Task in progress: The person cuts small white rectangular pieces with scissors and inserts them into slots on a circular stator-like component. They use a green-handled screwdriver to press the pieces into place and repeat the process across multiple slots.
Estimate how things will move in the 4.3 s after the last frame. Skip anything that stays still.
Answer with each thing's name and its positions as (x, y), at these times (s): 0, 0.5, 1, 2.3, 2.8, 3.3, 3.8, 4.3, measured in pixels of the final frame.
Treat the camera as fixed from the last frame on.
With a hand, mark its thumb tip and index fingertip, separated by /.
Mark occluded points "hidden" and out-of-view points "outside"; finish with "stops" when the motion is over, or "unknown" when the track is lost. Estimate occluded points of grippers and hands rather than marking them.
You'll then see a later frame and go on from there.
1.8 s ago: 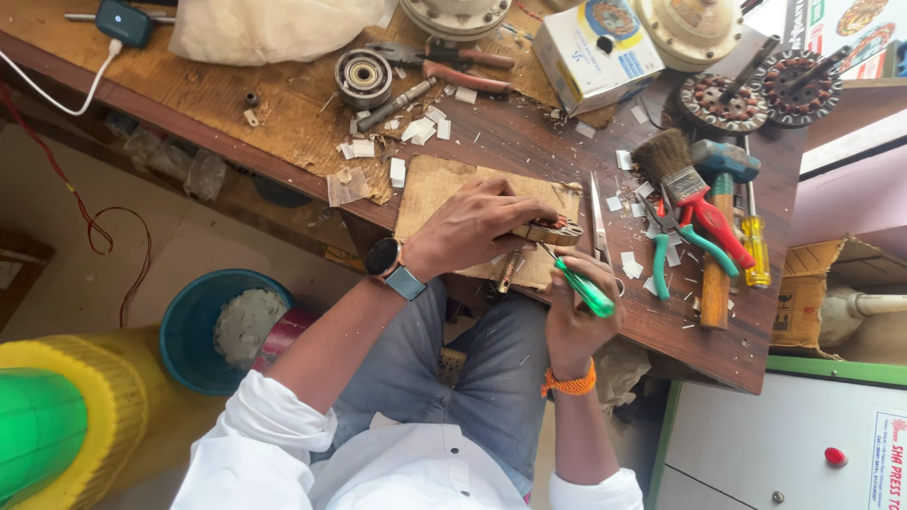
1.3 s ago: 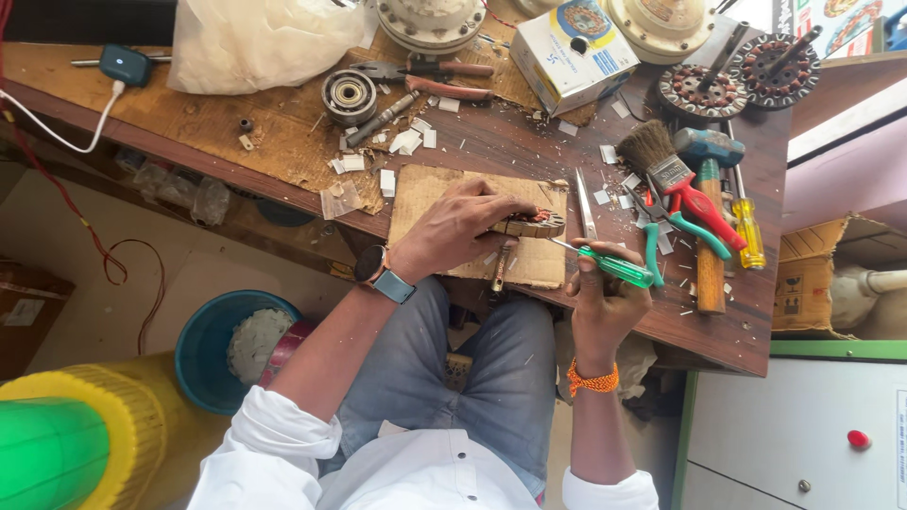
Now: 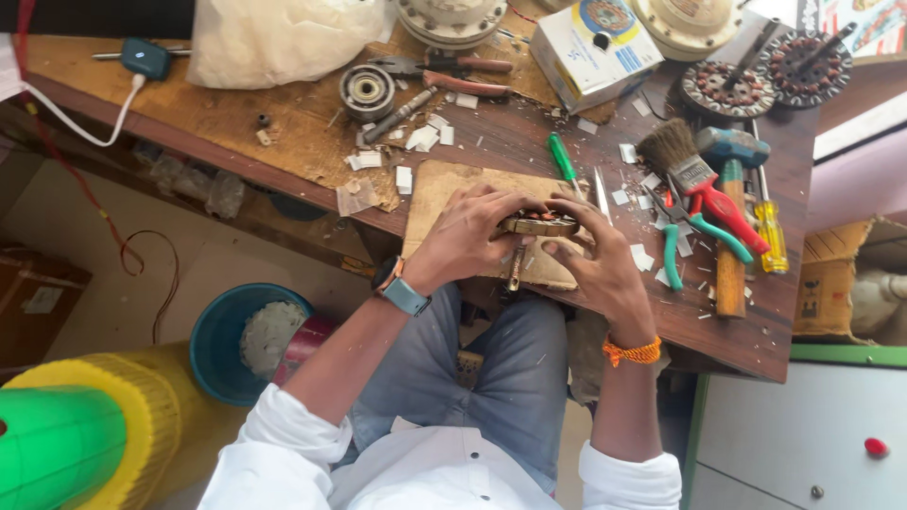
copper-wound stator on a shaft: (533, 225) (535, 230) (536, 186) stops
small white rectangular piece: hidden hidden hidden hidden (404, 223) (409, 240) (462, 285) (491, 294)
left hand: (528, 243)/(539, 207) (533, 253)/(549, 216) (519, 186)/(501, 141) (400, 190)/(385, 161) (442, 243)/(402, 192) (411, 234)/(411, 219) (456, 290)/(465, 272) (483, 300)/(489, 278)
right hand: (548, 246)/(553, 203) (547, 247)/(556, 207) (565, 208)/(588, 162) (645, 266)/(639, 266) (635, 267)/(631, 269) (641, 270)/(635, 273) (475, 284)/(478, 263) (500, 286)/(507, 275)

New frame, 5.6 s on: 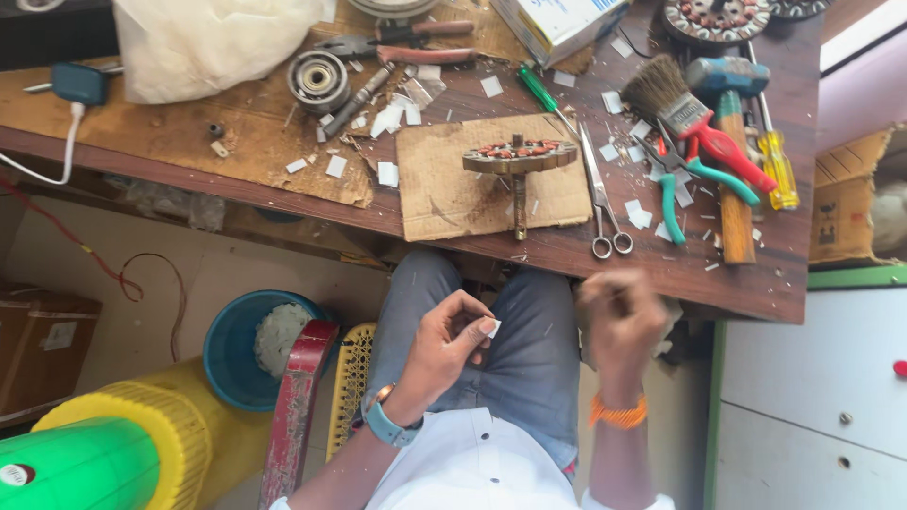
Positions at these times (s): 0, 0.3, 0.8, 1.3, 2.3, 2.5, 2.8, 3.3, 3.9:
steel scissors: (599, 194) (606, 207) (631, 299) (510, 359) (510, 350) (508, 349) (504, 348) (617, 300) (577, 328)
small white rectangular piece: (490, 327) (484, 327) (505, 312) (501, 311) (497, 313) (494, 311) (489, 311) (470, 316) hidden
left hand: (491, 323)/(488, 325) (480, 328)/(488, 312) (501, 305)/(506, 304) (502, 300)/(499, 306) (495, 299)/(494, 304) (492, 297)/(491, 303) (487, 295)/(487, 303) (480, 315)/(493, 292) (512, 363)/(508, 359)
right hand: (591, 277)/(593, 284) (615, 259)/(632, 243) (588, 352)/(596, 312) (502, 443)/(482, 386) (511, 437)/(493, 389) (506, 431)/(491, 391) (508, 424)/(491, 392) (554, 350)/(547, 315) (513, 368)/(523, 351)

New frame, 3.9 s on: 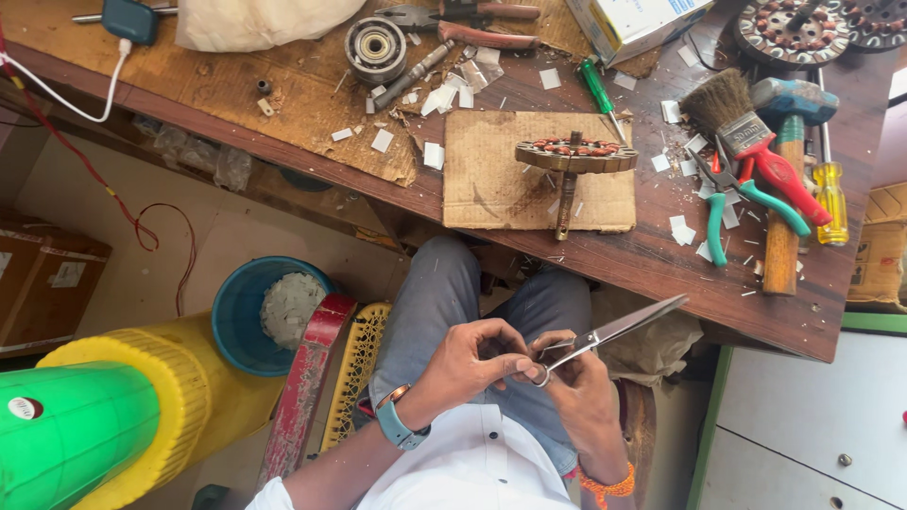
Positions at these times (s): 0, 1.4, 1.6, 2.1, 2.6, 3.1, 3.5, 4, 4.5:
steel scissors: (598, 336) (510, 354) (512, 350) (516, 345) (541, 332) (532, 334) (515, 346) (517, 350) (720, 272)
small white rectangular piece: hidden (499, 301) (498, 299) (501, 298) (497, 283) (503, 283) (502, 295) (500, 295) (482, 280)
left hand: (529, 363)/(524, 358) (496, 291)/(500, 289) (494, 288)/(498, 286) (499, 287)/(500, 287) (487, 275)/(488, 268) (492, 285)/(498, 272) (494, 291)/(499, 291) (495, 291)/(500, 294) (475, 280)/(475, 275)
right hand: (526, 368)/(537, 351) (513, 440)/(486, 389) (507, 429)/(490, 386) (513, 431)/(495, 384) (525, 411)/(513, 386) (511, 421)/(503, 367) (505, 433)/(498, 390) (509, 428)/(509, 410) (667, 327)/(668, 283)

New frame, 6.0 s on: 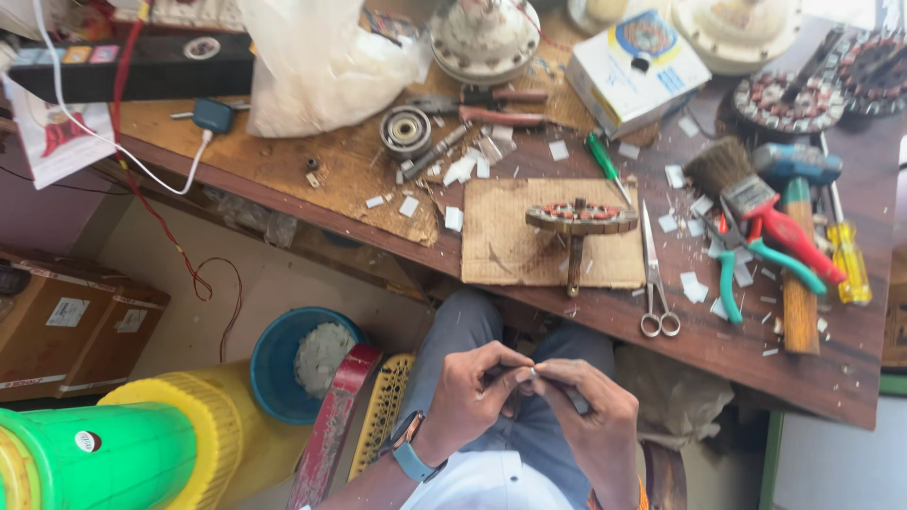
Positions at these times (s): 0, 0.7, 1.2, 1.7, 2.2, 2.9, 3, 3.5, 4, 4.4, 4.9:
copper-wound stator on a shaft: (581, 218) (581, 218) (581, 218) (581, 218) (581, 218) (581, 218) (581, 218) (581, 218) (581, 218) (584, 214) (575, 238)
small white rectangular piece: (530, 371) (546, 378) (545, 373) (546, 388) (534, 386) (536, 394) (534, 392) (542, 396) (617, 381) (676, 400) (607, 239)
left hand: (527, 371)/(529, 367) (542, 378)/(544, 368) (550, 383)/(546, 366) (550, 390)/(545, 389) (533, 389)/(529, 388) (531, 398)/(532, 393) (531, 397)/(532, 387) (537, 417)/(538, 406) (565, 276)/(579, 228) (574, 223)/(583, 193) (567, 248)/(574, 215)
right hand: (541, 383)/(546, 371) (553, 391)/(554, 377) (552, 374)/(560, 367) (543, 392)/(561, 389) (538, 401)/(547, 388) (531, 405)/(545, 393) (535, 397)/(545, 386) (552, 407)/(547, 401) (620, 391)/(620, 383) (672, 395)/(680, 391) (616, 244)/(628, 235)

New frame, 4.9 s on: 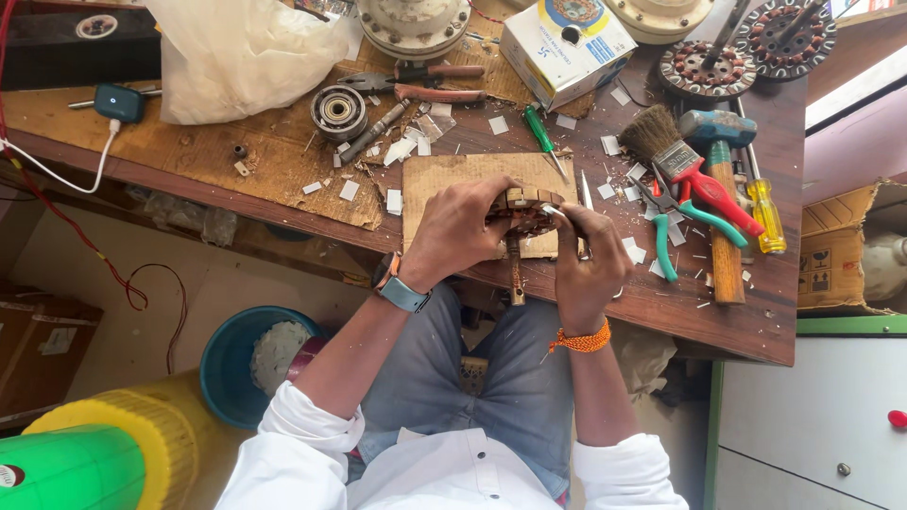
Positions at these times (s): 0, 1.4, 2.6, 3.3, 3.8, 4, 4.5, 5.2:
copper-wound stator on a shaft: (519, 211) (526, 215) (545, 205) (535, 208) (518, 221) (523, 229) (519, 242) (516, 249)
small white rectangular piece: (551, 211) (543, 223) (554, 212) (545, 215) (525, 231) (530, 239) (528, 256) hidden
left hand: (514, 222)/(518, 189) (530, 235)/(545, 208) (548, 222)/(544, 206) (541, 236)/(545, 204) (526, 240)/(512, 196) (528, 243)/(508, 215) (529, 259)/(506, 231) (526, 269)/(504, 241)
right hand: (560, 215)/(570, 205) (554, 228)/(557, 216) (571, 212)/(563, 207) (547, 219)/(587, 212) (533, 236)/(543, 193) (537, 240)/(546, 200) (533, 257)/(542, 230) (534, 270)/(540, 242)

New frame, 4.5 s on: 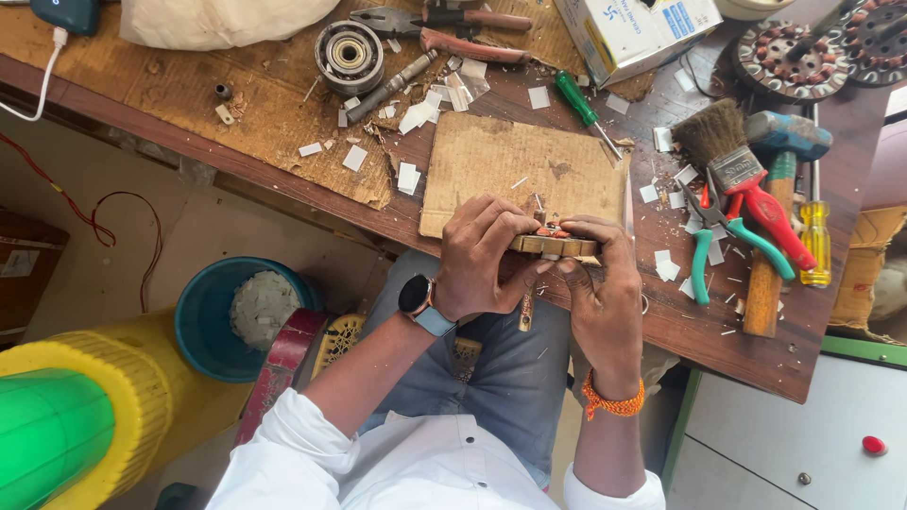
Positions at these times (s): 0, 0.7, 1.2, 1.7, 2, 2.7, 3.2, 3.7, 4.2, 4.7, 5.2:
copper-wound stator on a shaft: (544, 242) (541, 256) (542, 266) (543, 278) (539, 275) (549, 206) (562, 199) (567, 210) (551, 198) (559, 188) (538, 181)
left hand: (551, 261)/(530, 227) (545, 271)/(526, 238) (542, 289)/(529, 256) (541, 301)/(530, 267) (534, 295)/(522, 263) (541, 218)/(561, 183) (545, 210)/(586, 166) (545, 224)/(588, 203) (534, 228)/(548, 190) (557, 238)/(566, 168) (362, 145)/(334, 124)
right hand: (555, 257)/(569, 228) (553, 271)/(566, 242) (552, 287)/(564, 257) (550, 292)/(567, 269) (546, 293)/(560, 260) (565, 252)/(610, 223) (566, 243)/(585, 210) (595, 254)/(584, 232) (595, 116)/(591, 95) (666, 134)/(671, 119) (658, 278)/(656, 269)

